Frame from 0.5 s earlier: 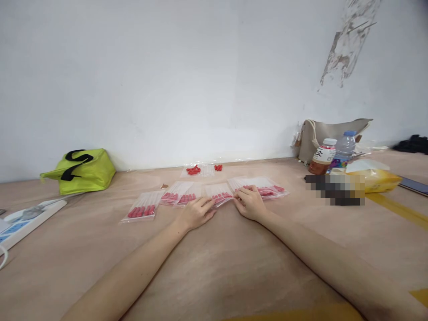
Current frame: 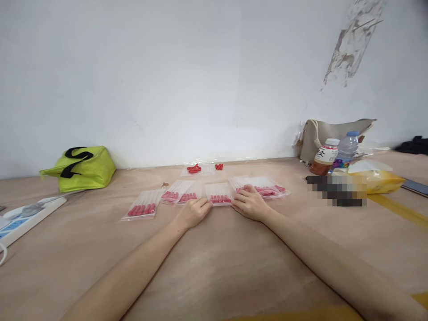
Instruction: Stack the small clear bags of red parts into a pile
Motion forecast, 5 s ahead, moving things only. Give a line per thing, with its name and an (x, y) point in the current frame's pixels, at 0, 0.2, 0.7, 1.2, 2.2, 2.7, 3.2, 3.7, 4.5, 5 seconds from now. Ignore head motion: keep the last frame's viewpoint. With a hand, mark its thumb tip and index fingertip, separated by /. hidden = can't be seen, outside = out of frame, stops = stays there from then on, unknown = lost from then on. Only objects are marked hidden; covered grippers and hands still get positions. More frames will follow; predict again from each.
small clear bag of red parts: (219, 194) (217, 195) (214, 194) (218, 194) (193, 178) (153, 201) stops
small clear bag of red parts: (173, 193) (173, 193) (173, 193) (173, 193) (173, 193) (173, 193) (176, 190) (220, 190) (221, 194) (220, 194)
left hand: (209, 205)/(210, 207) (211, 206)/(209, 209) (211, 207)/(207, 210) (210, 206)/(206, 210) (188, 184)/(189, 177) (152, 201)/(153, 194) (174, 184)/(177, 186) (221, 198)/(223, 198) (210, 203)/(214, 202) (212, 205)/(212, 206)
right hand: (234, 202)/(235, 204) (225, 204)/(225, 204) (216, 204)/(218, 207) (234, 198)/(234, 201) (232, 208)/(235, 208) (232, 207)/(237, 209) (232, 208)/(238, 210) (236, 199)/(237, 201) (233, 203)/(234, 202) (227, 200)/(229, 202)

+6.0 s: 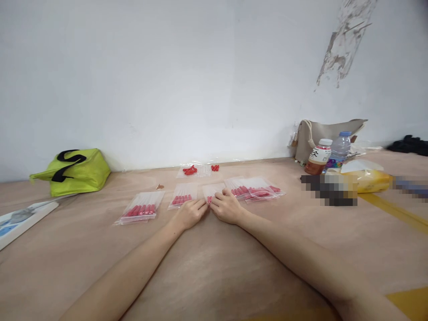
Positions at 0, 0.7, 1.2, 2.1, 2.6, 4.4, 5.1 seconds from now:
small clear bag of red parts: (213, 194) (213, 195) (212, 194) (211, 194) (210, 195) (155, 204) (153, 204)
small clear bag of red parts: (183, 195) (183, 195) (183, 195) (183, 195) (183, 195) (183, 195) (202, 194)
left hand: (206, 207)/(206, 209) (206, 208)/(207, 209) (208, 206)/(211, 206) (209, 206)/(213, 205) (213, 207)/(217, 206) (151, 205)/(153, 203) (215, 203)/(215, 197)
right hand: (211, 204)/(215, 207) (225, 200)/(223, 202) (215, 203)/(214, 204) (218, 203)/(220, 206) (220, 204)/(221, 206) (223, 209)/(226, 209) (224, 208)/(224, 206)

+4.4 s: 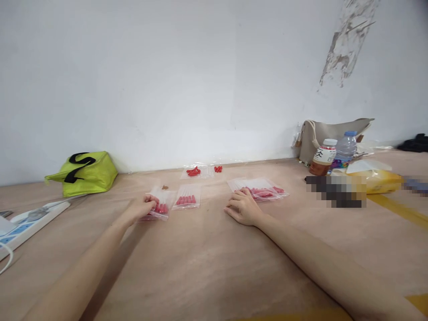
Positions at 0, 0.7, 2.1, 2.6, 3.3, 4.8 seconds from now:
small clear bag of red parts: (187, 197) (205, 194) (217, 197) (215, 196) (215, 197) (207, 206)
left hand: (156, 205)/(158, 203) (219, 203)/(219, 198) (207, 205)/(210, 205) (206, 207)/(206, 208) (214, 209)/(216, 211) (202, 199)/(200, 199)

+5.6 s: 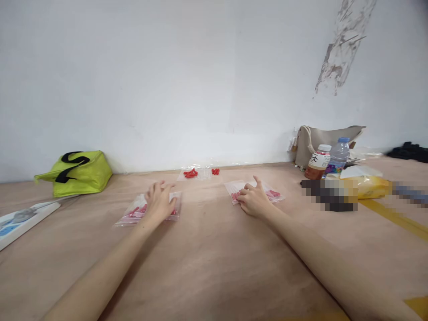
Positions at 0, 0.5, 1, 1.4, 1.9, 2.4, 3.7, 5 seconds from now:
small clear bag of red parts: (237, 193) (213, 199) (215, 202) (214, 202) (209, 201) (207, 202) (215, 206) (176, 203)
small clear bag of red parts: hidden hidden hidden hidden hidden hidden (261, 193) (221, 201)
left hand: (176, 198)/(176, 189) (209, 213)/(213, 207) (203, 215)/(207, 215) (204, 213)/(203, 216) (214, 214)/(217, 212) (205, 212)/(209, 211) (211, 208)/(201, 191) (212, 218)/(216, 208)
right hand: (243, 200)/(238, 201) (217, 210)/(213, 211) (230, 207)/(231, 212) (231, 206)/(231, 211) (219, 211)/(220, 213) (222, 209)/(221, 211) (257, 196)/(267, 194) (228, 208)/(226, 199)

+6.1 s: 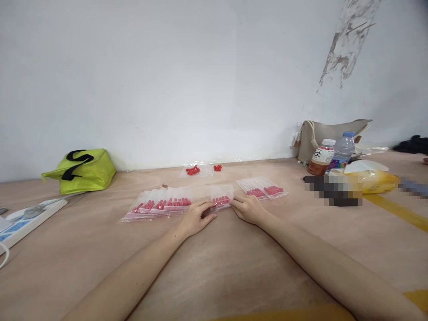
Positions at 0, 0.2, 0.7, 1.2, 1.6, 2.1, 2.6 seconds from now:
small clear bag of red parts: (222, 196) (221, 197) (219, 198) (217, 197) (217, 197) (216, 196) (189, 198)
left hand: (215, 213)/(217, 205) (210, 210)/(214, 207) (210, 211)/(212, 213) (210, 209)/(211, 212) (208, 209)/(210, 211) (207, 203)/(207, 194) (189, 194)/(188, 190)
right hand: (234, 205)/(230, 207) (233, 204)/(228, 205) (230, 208)/(228, 208) (218, 208)/(219, 209) (228, 204)/(228, 205) (233, 203)/(233, 206) (247, 199)/(247, 194)

